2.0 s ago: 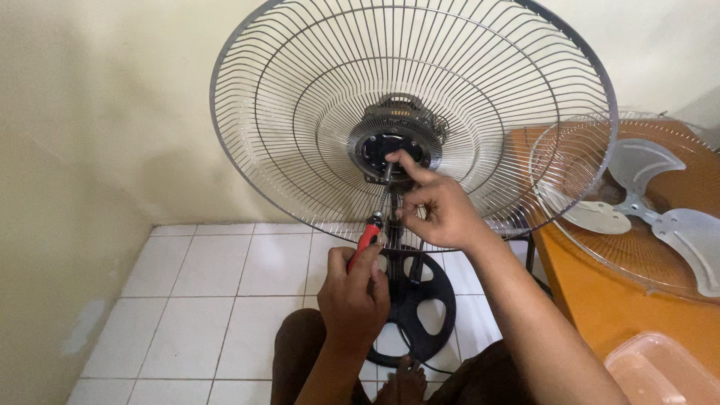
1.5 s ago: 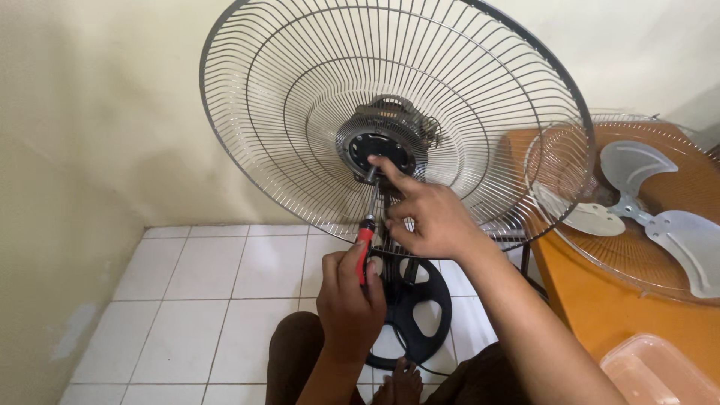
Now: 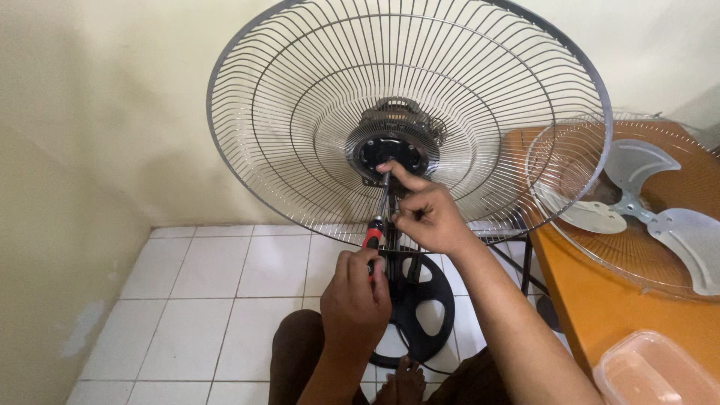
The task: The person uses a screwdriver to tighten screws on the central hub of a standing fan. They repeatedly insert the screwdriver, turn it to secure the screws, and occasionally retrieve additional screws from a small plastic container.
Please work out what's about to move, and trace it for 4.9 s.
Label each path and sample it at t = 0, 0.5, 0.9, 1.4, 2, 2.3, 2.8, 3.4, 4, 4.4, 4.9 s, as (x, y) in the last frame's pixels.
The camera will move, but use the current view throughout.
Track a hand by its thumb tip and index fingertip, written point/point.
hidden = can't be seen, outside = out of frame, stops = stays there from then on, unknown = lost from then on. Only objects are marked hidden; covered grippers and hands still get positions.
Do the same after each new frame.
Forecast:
left hand: (380, 264)/(372, 253) (378, 262)/(369, 239) (377, 257)/(365, 244) (373, 256)/(361, 235) (378, 256)/(362, 242) (385, 262)/(366, 235) (381, 260)/(368, 246) (379, 257)/(363, 240) (397, 264)/(380, 245) (403, 265)/(382, 245) (390, 261)/(383, 245)

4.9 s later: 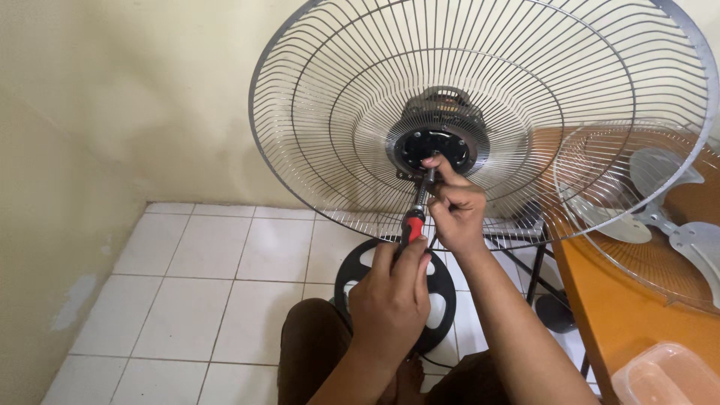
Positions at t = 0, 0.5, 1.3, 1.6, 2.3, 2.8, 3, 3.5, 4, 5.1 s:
red and black screwdriver: (414, 224) (415, 224) (414, 230) (415, 229) (414, 233) (400, 233) (407, 233) (420, 234) (409, 233) (409, 235)
left hand: (428, 258)/(422, 240) (421, 259)/(410, 240) (418, 266)/(403, 246) (418, 264)/(406, 243) (420, 262)/(405, 238) (389, 244)/(396, 231) (409, 239)/(403, 225) (429, 249)/(414, 220) (410, 237)/(413, 229) (394, 237)/(405, 243)
right hand: (433, 201)/(448, 213) (434, 202)/(449, 212) (427, 191)/(419, 171) (425, 189)/(417, 175) (431, 202)/(417, 177) (438, 203)/(417, 180) stops

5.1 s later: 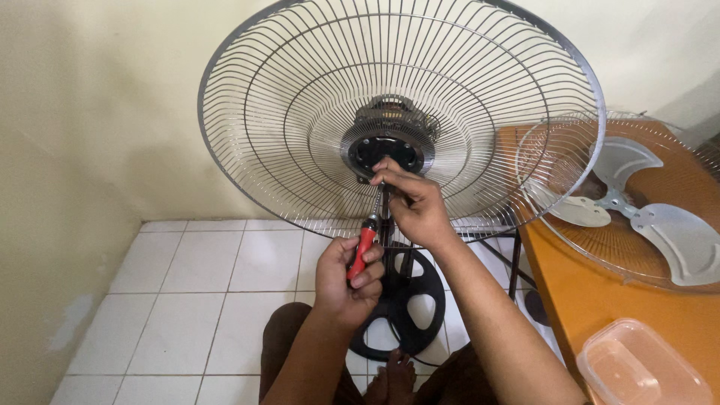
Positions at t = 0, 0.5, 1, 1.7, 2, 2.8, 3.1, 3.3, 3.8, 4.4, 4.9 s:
red and black screwdriver: (368, 232) (374, 225) (375, 224) (370, 227) (372, 225) (374, 226) (371, 224) (369, 220) (378, 223) (377, 242) (396, 286)
standing fan with wire guard: (387, 151) (388, 149) (386, 146) (387, 147) (386, 146) (387, 144) (384, 145) (385, 147) (387, 145) (383, 147) (367, 170)
left hand: (355, 234)/(365, 239) (369, 229)/(368, 224) (381, 241)/(367, 222) (357, 233)/(367, 218) (369, 231)/(371, 218) (380, 236)/(373, 218) (373, 224)/(370, 207) (365, 230)/(366, 217) (386, 236)/(375, 215) (381, 261)/(373, 220) (408, 304)/(391, 261)
right hand: (396, 200)/(373, 182) (396, 200)/(374, 181) (394, 201)/(373, 180) (396, 199)/(374, 181) (396, 200)/(374, 180) (391, 195)/(373, 168) (393, 198)/(371, 177) (393, 199)/(372, 177) (392, 200)/(374, 174) (401, 195)/(368, 170) (549, 280)/(534, 258)

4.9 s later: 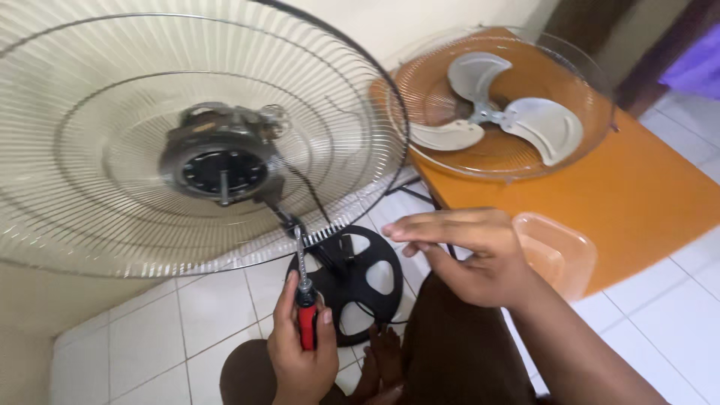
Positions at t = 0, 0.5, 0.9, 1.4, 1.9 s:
red and black screwdriver: (306, 297) (418, 285) (464, 286) (475, 289) (470, 291)
left hand: (326, 309)/(291, 274) (425, 300)/(417, 263) (467, 301)/(468, 265) (476, 302)/(480, 267) (472, 304)/(476, 271)
right hand: (429, 240)/(402, 228) (540, 249)/(545, 230) (542, 251)/(550, 235) (547, 264)/(546, 270) (514, 289)/(517, 293)

